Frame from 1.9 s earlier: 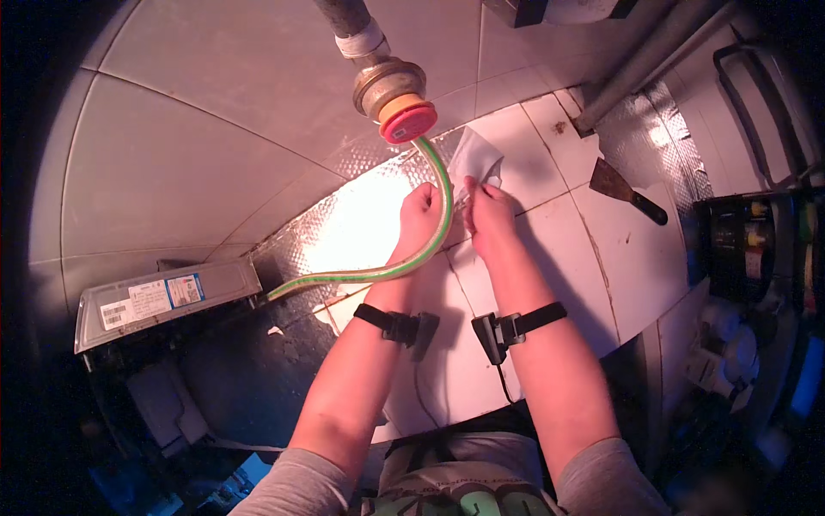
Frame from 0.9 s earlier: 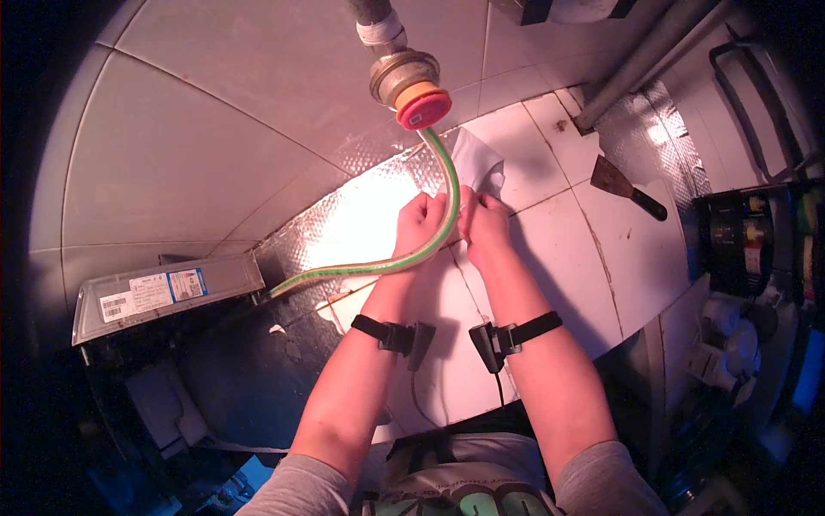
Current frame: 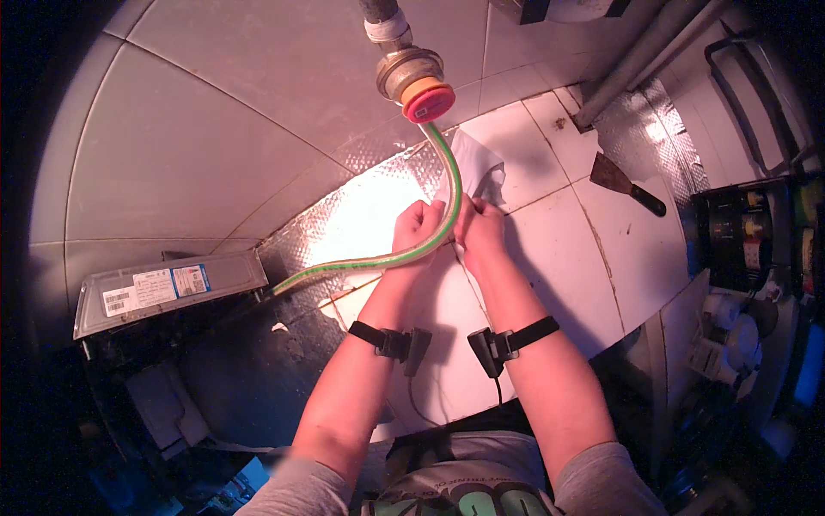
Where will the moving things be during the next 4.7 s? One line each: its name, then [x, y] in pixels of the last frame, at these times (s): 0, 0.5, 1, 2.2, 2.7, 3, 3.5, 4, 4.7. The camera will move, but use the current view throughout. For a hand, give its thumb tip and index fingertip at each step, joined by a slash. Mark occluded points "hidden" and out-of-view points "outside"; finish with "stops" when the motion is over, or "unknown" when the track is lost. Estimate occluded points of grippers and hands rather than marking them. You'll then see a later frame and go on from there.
putty knife with black handle: [625, 184] [625, 184] [585, 179] [496, 137] [497, 139] [510, 136] [496, 140] [497, 139] [558, 161]
left hand: [437, 202]/[437, 224] [435, 210]/[427, 230] [435, 223]/[425, 229] stops
right hand: [458, 192]/[461, 207] [619, 196]/[626, 173] [617, 195]/[613, 174] [513, 173]/[507, 145] [513, 170]/[509, 147] [525, 167]/[522, 142] [516, 174]/[510, 148] [515, 172]/[509, 146] [471, 131]/[476, 133]

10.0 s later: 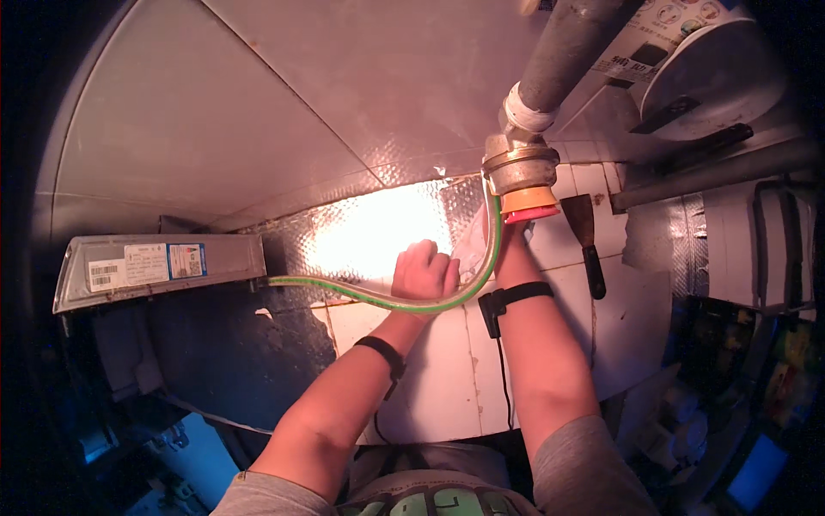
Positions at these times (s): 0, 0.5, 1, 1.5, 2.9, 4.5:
right hand: [495, 176]/[500, 172] [507, 176]/[511, 175] stops

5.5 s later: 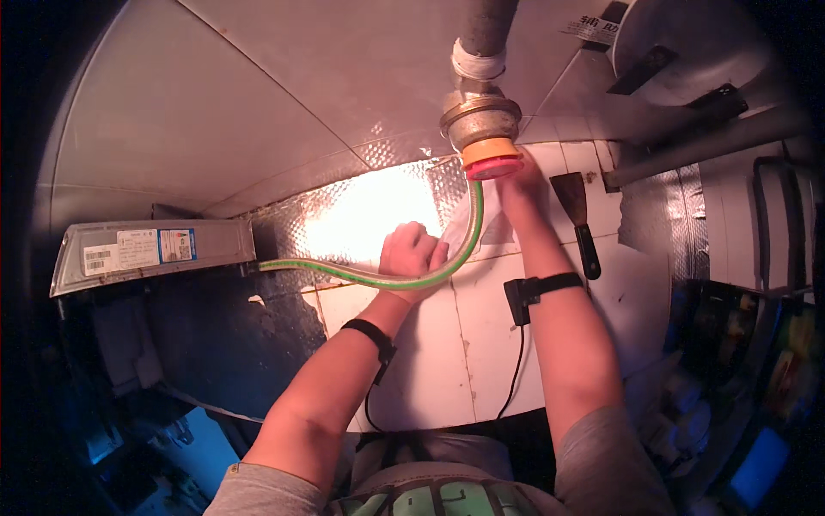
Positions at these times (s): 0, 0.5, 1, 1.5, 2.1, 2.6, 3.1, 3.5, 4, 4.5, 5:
silver foil sheet with white backing: [486, 213] [488, 199] [489, 202] [491, 205] [488, 207] [486, 209] [487, 211] [485, 212] [485, 212] [485, 213] [468, 213]
left hand: [442, 248]/[432, 251] [438, 247]/[432, 249] [466, 254]/[464, 273] [475, 262]/[474, 280] [472, 266]/[474, 282] [464, 269]/[464, 289] [460, 272]/[460, 291] [456, 275]/[456, 295] [453, 277]/[457, 295] [451, 282]/[451, 297] [441, 282]/[440, 297]
right hand: [499, 161]/[502, 161] [490, 221]/[485, 240] [491, 226]/[480, 234] [500, 235]/[483, 242] [486, 238]/[472, 238] [480, 241]/[468, 240] [480, 247]/[467, 244] [478, 250]/[460, 247] [475, 252]/[455, 251] [471, 254]/[452, 254] [465, 257]/[449, 252]

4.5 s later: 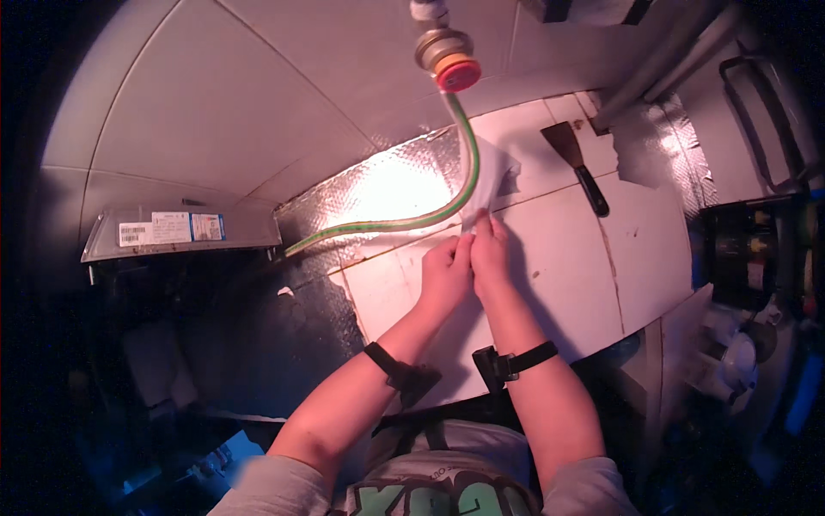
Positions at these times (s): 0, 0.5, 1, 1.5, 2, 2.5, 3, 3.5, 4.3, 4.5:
silver foil sheet with white backing: [489, 170] [473, 172] [467, 175] [471, 175] [471, 177] [467, 180] stops
left hand: [469, 237]/[472, 255] [459, 238]/[462, 256] [444, 234]/[446, 260] [450, 229]/[450, 262] [442, 233]/[452, 242] [428, 234]/[437, 230] [421, 234]/[430, 230] [426, 233]/[430, 247] [406, 233]/[416, 237] [419, 212]/[428, 217]
right hand: [483, 210]/[467, 216] [478, 214]/[464, 216] [475, 208]/[459, 214] [528, 174]/[531, 170] [521, 180]/[521, 176] [521, 184]/[520, 178] [526, 182]/[527, 172] [470, 195]/[469, 200] [466, 200]/[468, 199] [466, 200]/[466, 199]

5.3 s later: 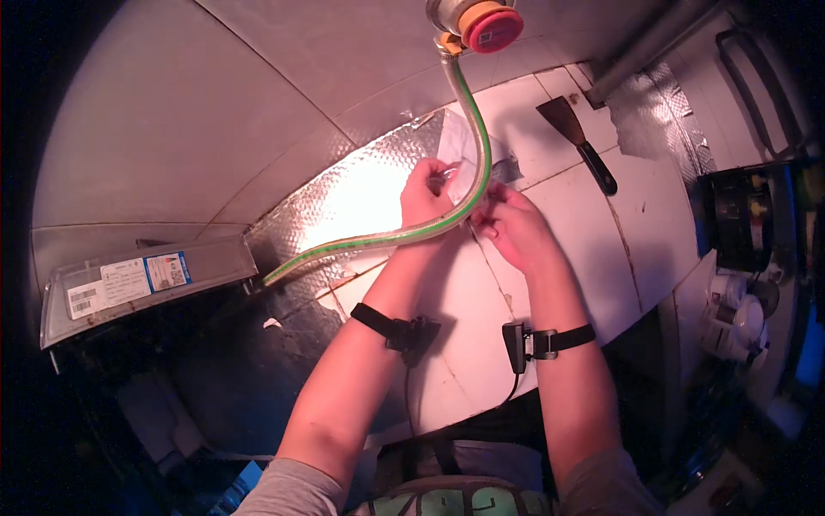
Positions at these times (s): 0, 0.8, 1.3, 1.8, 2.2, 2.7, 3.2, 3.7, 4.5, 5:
left hand: [463, 174]/[449, 174] [454, 161]/[454, 184] [455, 159]/[453, 180] [461, 152]/[464, 179] [463, 156]/[467, 176] [456, 160]/[462, 179] [452, 161]/[453, 179] [450, 162]/[450, 180] [444, 163]/[441, 180] [435, 162]/[430, 179]
right hand: [485, 189]/[479, 188] [472, 166]/[461, 176] [470, 158]/[451, 161] [511, 164]/[529, 166] [520, 158]/[524, 159] [515, 164]/[517, 162] [514, 167]/[516, 164] [513, 169]/[515, 166] [510, 174]/[513, 171] [507, 174]/[511, 174]

